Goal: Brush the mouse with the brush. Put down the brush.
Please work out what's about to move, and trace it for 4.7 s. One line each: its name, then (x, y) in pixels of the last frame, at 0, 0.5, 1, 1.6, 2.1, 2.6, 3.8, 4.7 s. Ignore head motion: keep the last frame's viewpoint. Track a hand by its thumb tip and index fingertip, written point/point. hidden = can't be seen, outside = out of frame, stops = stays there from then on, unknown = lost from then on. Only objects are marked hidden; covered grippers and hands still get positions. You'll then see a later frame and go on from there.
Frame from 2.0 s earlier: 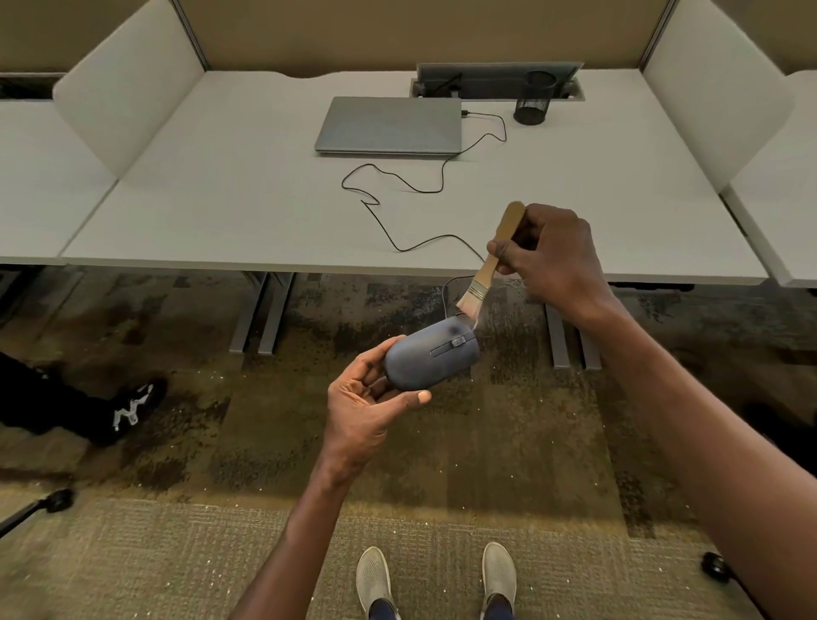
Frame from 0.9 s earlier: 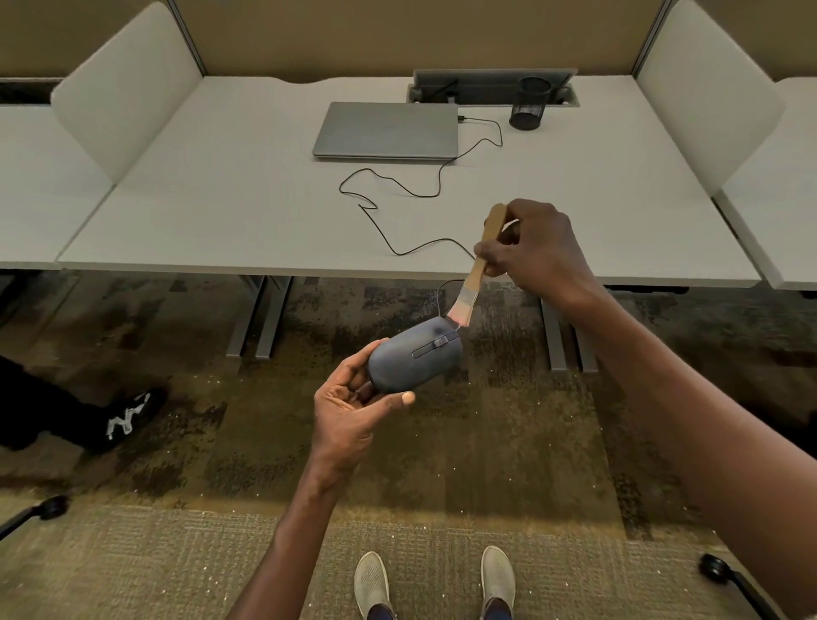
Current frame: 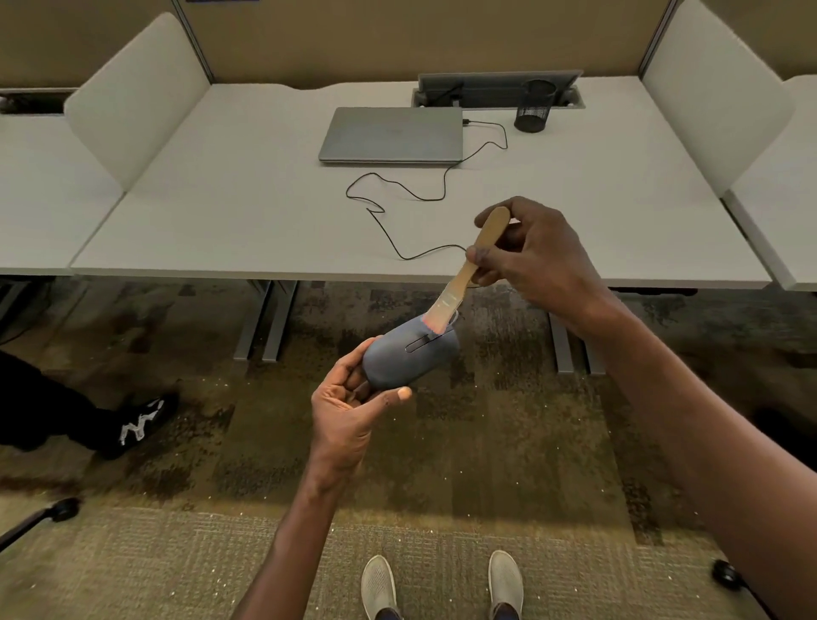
dark gray wired mouse: (410, 353) (406, 354) (406, 358) (415, 363) (402, 351) (378, 335) (376, 316) (450, 204)
small wooden-handled brush: (467, 270) (462, 280) (458, 264) (432, 281) (415, 283) (447, 301) (487, 268) (589, 139)
left hand: (413, 404)/(380, 345) (408, 405)/(375, 348) (406, 408)/(375, 349) (411, 408)/(385, 350) (400, 399)/(367, 344) (380, 372)/(345, 333) (381, 356)/(342, 319) (474, 233)/(422, 214)
right hand: (473, 251)/(480, 227) (471, 264)/(464, 248) (477, 246)/(461, 231) (441, 260)/(432, 248) (430, 268)/(418, 266) (461, 290)/(449, 287) (510, 270)/(491, 260) (603, 144)/(593, 134)

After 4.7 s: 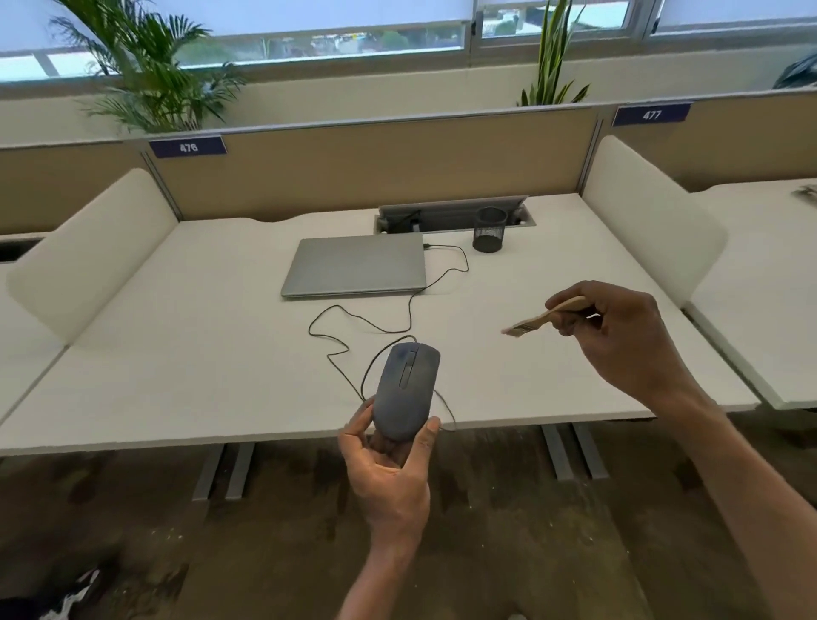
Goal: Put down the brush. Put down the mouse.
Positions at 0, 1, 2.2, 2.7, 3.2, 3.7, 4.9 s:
dark gray wired mouse: (406, 390) (449, 271) (481, 268) (486, 265) (487, 259) (486, 271) (491, 295)
small wooden-handled brush: (545, 317) (527, 200) (491, 213) (491, 219) (494, 212) stops
left hand: (436, 427)/(376, 400) (472, 289)/(433, 280) (505, 286)/(471, 271) (512, 282)/(477, 269) (511, 274)/(477, 264) (506, 284)/(473, 274) (473, 294)/(487, 291)
right hand: (561, 318)/(549, 309) (541, 193)/(536, 178) (499, 203)/(495, 193) (497, 210)/(492, 199) (509, 209)/(508, 213) (507, 265)/(500, 263) (505, 295)/(495, 289)

